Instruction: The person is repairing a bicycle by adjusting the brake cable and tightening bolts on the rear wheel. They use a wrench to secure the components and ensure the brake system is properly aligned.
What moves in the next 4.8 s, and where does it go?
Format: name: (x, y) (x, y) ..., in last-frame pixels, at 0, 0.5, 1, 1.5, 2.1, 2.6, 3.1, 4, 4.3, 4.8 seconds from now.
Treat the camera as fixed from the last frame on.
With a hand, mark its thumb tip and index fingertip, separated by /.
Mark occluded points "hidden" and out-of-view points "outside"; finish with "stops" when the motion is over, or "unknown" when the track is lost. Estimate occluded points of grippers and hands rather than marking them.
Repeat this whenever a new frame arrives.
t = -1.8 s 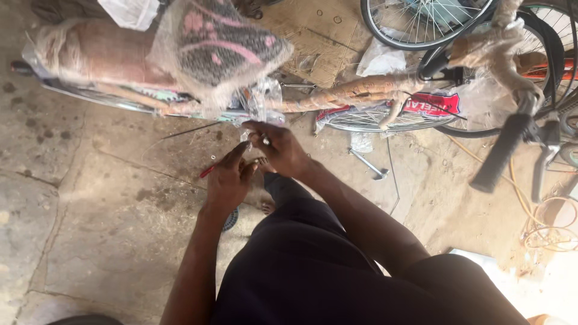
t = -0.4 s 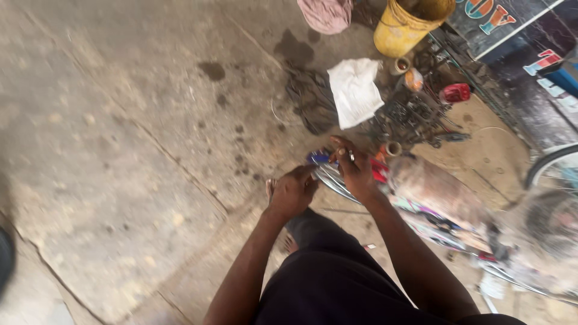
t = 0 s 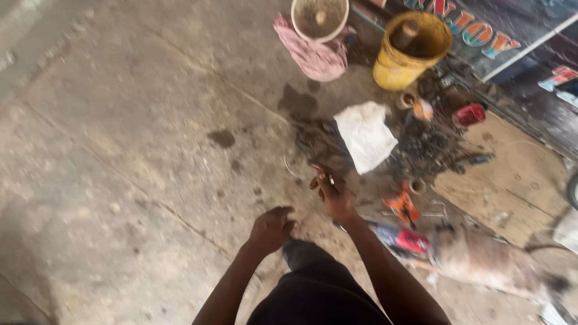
brown cloth rag: (361, 65) (361, 65) (361, 65) (390, 80) (301, 75) (290, 51) (280, 102) (402, 247) (422, 282) (429, 281)
left hand: (292, 219)/(291, 205) (283, 139)/(280, 130) (318, 68)/(309, 57) (301, 102)/(300, 94) (294, 67)/(302, 80) (274, 55)/(294, 58) (303, 110)/(310, 101) (415, 238)/(409, 254) (413, 303)/(430, 294) (428, 283)/(428, 279)
right hand: (321, 173)/(313, 164) (358, 87)/(355, 81) (332, 70)/(337, 64) (389, 93)/(393, 97) (286, 95)/(295, 90) (299, 65)/(314, 68) (283, 114)/(284, 122) (372, 256)/(381, 253) (406, 296)/(402, 283) (413, 279)/(411, 277)

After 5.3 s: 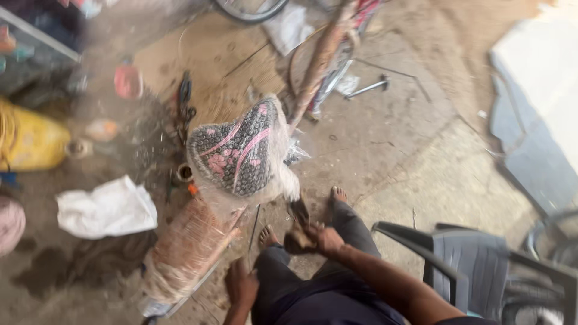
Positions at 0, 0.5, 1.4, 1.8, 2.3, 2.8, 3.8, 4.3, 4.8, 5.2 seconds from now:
brown cloth rag: (301, 233) (326, 241) (279, 198) (286, 191) (269, 211) (283, 209) (268, 234) stops
black brake cable: (256, 219) (256, 219) (256, 219) (256, 219) (256, 219) (256, 219) (236, 190) (223, 178) (221, 169) (205, 169)
left hand: (255, 268)/(243, 254) (314, 240)/(305, 235) (302, 189)/(297, 181) (300, 193)/(294, 183) (282, 224)/(280, 209) (276, 202)/(280, 201) (244, 230)/(240, 227) (244, 227)/(240, 226) (241, 239)/(239, 238) (240, 226)/(232, 228)
right hand: (305, 249)/(301, 226) (335, 238)/(328, 227) (282, 200)/(279, 194) (281, 186)/(281, 185) (276, 203)/(275, 200) (278, 208)/(274, 207) (243, 221)/(240, 218) (245, 221)/(243, 219) (242, 206)/(238, 203) (237, 217)/(234, 213)

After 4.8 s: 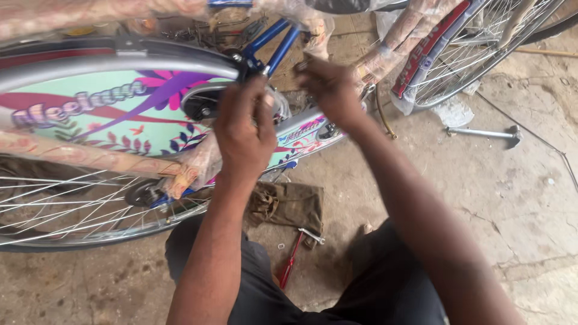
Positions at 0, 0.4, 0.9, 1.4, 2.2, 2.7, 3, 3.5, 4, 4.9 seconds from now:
black brake cable: (282, 88) (267, 70) (274, 83) (285, 86) (311, 115) (292, 111) (289, 114) (297, 116) (277, 109) (243, 96)
left hand: (262, 95)/(263, 81) (281, 69)/(268, 49) (273, 33)/(280, 35) (277, 40)/(289, 38) (311, 118)/(313, 111) (293, 98)/(298, 92) (285, 101)/(291, 92) (298, 118)/(295, 96) (293, 103)/(295, 92) (261, 81)/(265, 73)
right hand: (300, 75)/(296, 69) (280, 79)/(281, 68) (295, 93)/(298, 88) (294, 98)/(301, 104) (434, 33)/(431, 32) (421, 51)/(421, 50) (422, 41)/(417, 49) (421, 42)/(415, 50) (413, 56)/(406, 55) (404, 49)/(397, 53)

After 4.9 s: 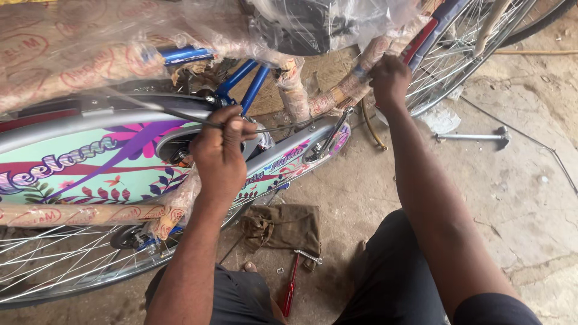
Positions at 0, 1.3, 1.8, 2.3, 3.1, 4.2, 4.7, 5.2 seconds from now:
black brake cable: (226, 127) (303, 204) (296, 201) (306, 196) (306, 195) (303, 200) (301, 197) (303, 191)
left hand: (238, 121)/(242, 111) (274, 109)/(269, 106) (278, 109)/(282, 98) (291, 114)/(282, 106) (292, 112)/(296, 112) (288, 112)/(290, 106) (291, 112)/(291, 103) (289, 116)/(287, 102)
right hand: (379, 63)/(374, 68) (314, 150)/(303, 144) (301, 149)/(293, 150) (306, 146)/(298, 143) (306, 143)/(301, 135) (305, 146)/(297, 139) (301, 138)/(296, 131) (305, 133)/(300, 126)

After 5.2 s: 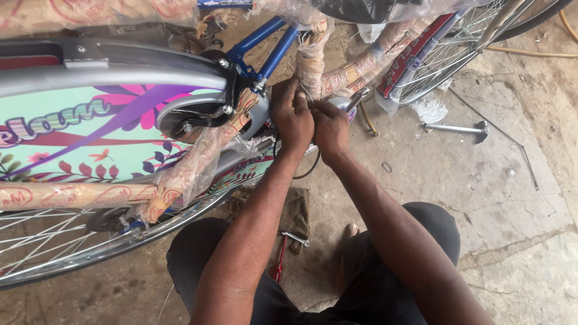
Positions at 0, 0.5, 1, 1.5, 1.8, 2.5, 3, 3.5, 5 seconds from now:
black brake cable: (307, 173) (307, 171) (298, 168) (299, 172) (277, 157) (284, 157) (286, 150) (280, 155) (274, 160)
left hand: (299, 93)/(299, 77) (292, 61)/(297, 61) (294, 78)/(292, 71) (293, 76)/(289, 77) (320, 83)/(304, 65) (334, 94)/(313, 70) (325, 94)/(304, 74) (316, 100)/(313, 85) (311, 101)/(310, 91)
right hand: (314, 113)/(307, 105) (314, 116)/(306, 108) (313, 115)/(307, 107) (317, 116)/(310, 109) (322, 125)/(319, 119) (317, 122)/(319, 114) (331, 113)/(320, 109) (321, 109)/(316, 107) (317, 79)/(324, 76)

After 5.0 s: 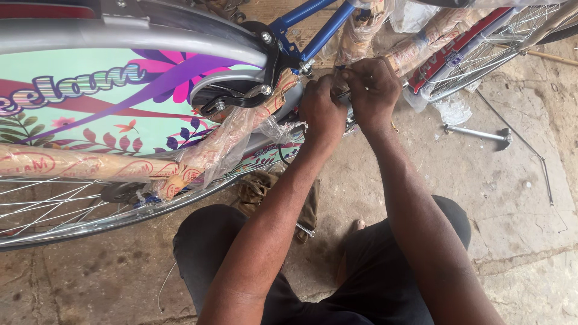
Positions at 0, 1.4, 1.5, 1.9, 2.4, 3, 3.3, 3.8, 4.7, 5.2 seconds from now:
black brake cable: (282, 155) (292, 146) (297, 148) (334, 156) (333, 163) (331, 162) (331, 160) (330, 154) stops
left hand: (334, 94)/(335, 83) (327, 72)/(327, 68) (327, 73)/(327, 71) (333, 70)/(330, 68) (338, 80)/(333, 63) (337, 71)/(336, 61) (341, 74)/(337, 60) (338, 72)/(335, 59) (345, 73)/(342, 60) (343, 75)/(342, 62)
right hand: (346, 71)/(355, 69) (326, 64)/(328, 49) (323, 58)/(330, 52) (332, 55)/(345, 55) (347, 107)/(348, 101) (343, 110)/(335, 108) (344, 105)/(336, 105) (344, 102)/(336, 96) (344, 92)/(340, 90) (341, 95)/(340, 94)

